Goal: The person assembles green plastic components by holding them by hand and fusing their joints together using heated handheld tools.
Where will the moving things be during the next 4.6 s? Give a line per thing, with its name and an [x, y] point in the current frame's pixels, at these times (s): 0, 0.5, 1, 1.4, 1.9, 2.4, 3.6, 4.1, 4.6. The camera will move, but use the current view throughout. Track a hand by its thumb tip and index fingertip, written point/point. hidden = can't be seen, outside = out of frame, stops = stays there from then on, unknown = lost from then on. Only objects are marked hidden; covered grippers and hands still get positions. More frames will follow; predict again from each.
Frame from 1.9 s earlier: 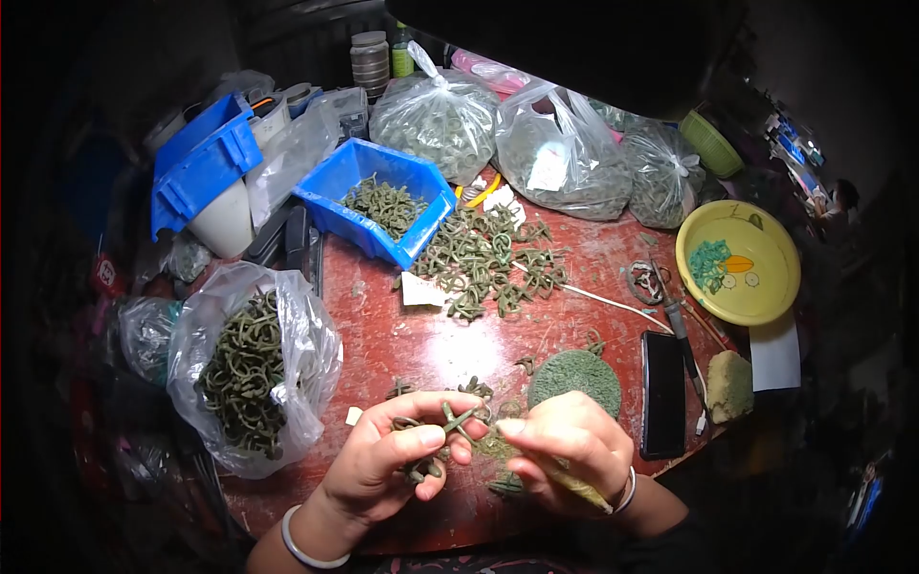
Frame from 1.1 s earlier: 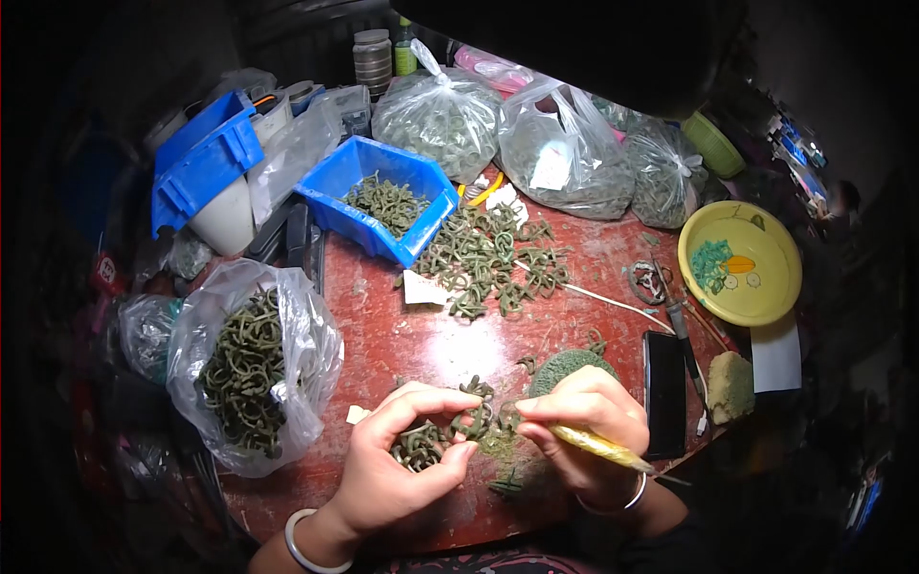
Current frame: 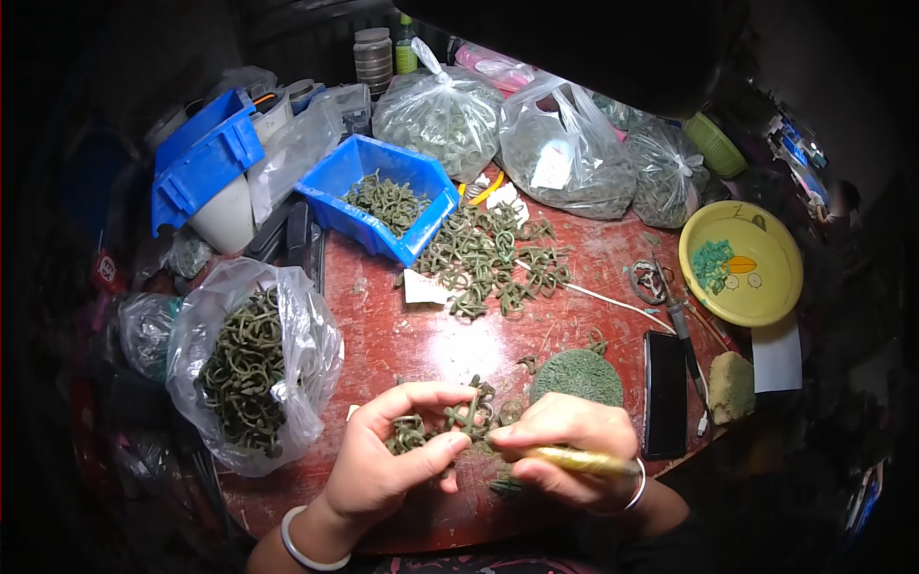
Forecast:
yellow-wrapped double-ended hand tool: [569, 459] [573, 439] [602, 401] [571, 429] [598, 387] [566, 412] [582, 393] [564, 424] [578, 431]
bunch of green plastic ring components: [425, 429] [426, 444] [226, 362] hidden hidden hidden hidden hidden hidden
left hand: [459, 443]/[467, 394] [467, 452]/[476, 403] [228, 330]/[211, 299] [493, 466]/[482, 428] [438, 429]/[436, 437] [474, 456]/[473, 444] [443, 424]/[447, 417] [461, 444]/[471, 437] [431, 406]/[437, 413]
right hand: [511, 463]/[505, 435] [509, 441]/[505, 414] [549, 399]/[545, 380] [515, 444]/[500, 424] [565, 396]/[545, 388] [515, 436]/[497, 427] [541, 404]/[526, 400] [517, 442]/[500, 427] [527, 445]/[513, 431]

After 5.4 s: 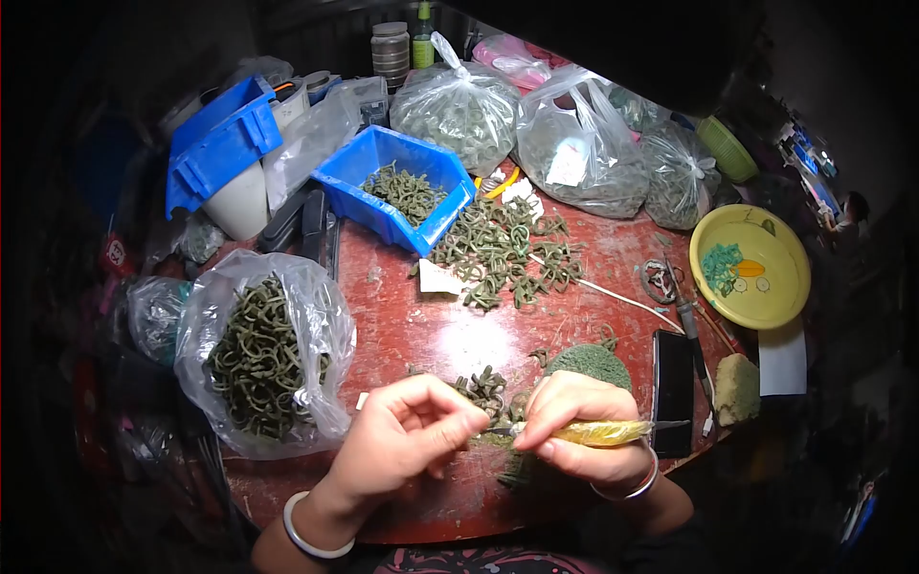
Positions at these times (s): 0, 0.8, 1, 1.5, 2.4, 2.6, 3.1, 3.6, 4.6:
yellow-wrapped double-ended hand tool: [586, 432] [563, 426] [583, 425] [562, 467] [601, 423] [596, 417] [598, 408] [606, 393] [611, 411]
green plastic ring component with stem: hidden hidden [504, 429] [471, 395] [486, 415] [479, 415] [483, 435] [488, 446] [466, 424]
left hand: [475, 420]/[478, 414] [446, 389]/[444, 404] [491, 445]/[502, 399] [455, 415]/[473, 379] [468, 421]/[495, 394] [459, 418]/[492, 403] [461, 427]/[496, 426] [469, 442]/[500, 447] [490, 444]/[499, 402]
right hand: [541, 445]/[527, 443] [532, 402]/[538, 389] [524, 418]/[528, 401] [510, 443]/[516, 417] [545, 432]/[541, 406] [544, 441]/[538, 414] [547, 425]/[538, 409] [557, 417]/[547, 405] [546, 416]/[551, 388]

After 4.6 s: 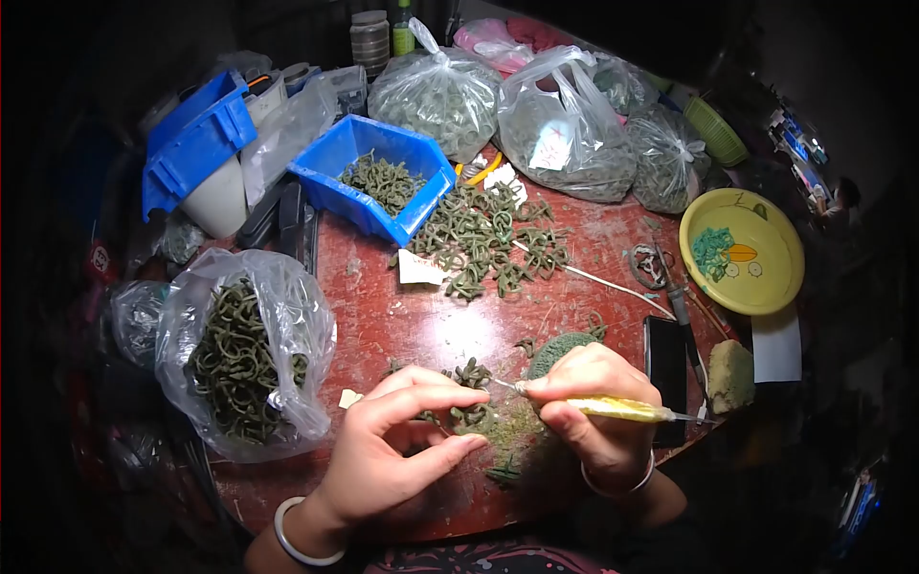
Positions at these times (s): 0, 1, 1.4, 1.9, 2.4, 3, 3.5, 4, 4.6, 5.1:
yellow-wrapped double-ended hand tool: [600, 406] [612, 404] [608, 409] [592, 427] [575, 464] [554, 442] [595, 423] [593, 424] [579, 446] [559, 405]
green plastic ring component with stem: [448, 422] [461, 415] [465, 410] [456, 411] [457, 416] [476, 419] [476, 415] [477, 414] [463, 412] [409, 385]
left hand: [474, 442]/[482, 397] [467, 446]/[480, 396] [470, 438]/[475, 392] [469, 430]/[464, 392] [468, 433]/[474, 395] [479, 444]/[480, 389] [474, 446]/[481, 388] [473, 447]/[480, 388] [469, 442]/[464, 384] [425, 394]/[413, 364]
right hand: [531, 412]/[536, 383] [546, 427]/[540, 399] [540, 427]/[538, 395] [512, 440]/[518, 399] [499, 469]/[499, 428] [497, 423]/[501, 402] [542, 439]/[526, 398] [534, 447]/[514, 424] [500, 459]/[503, 425] [513, 382]/[508, 359]

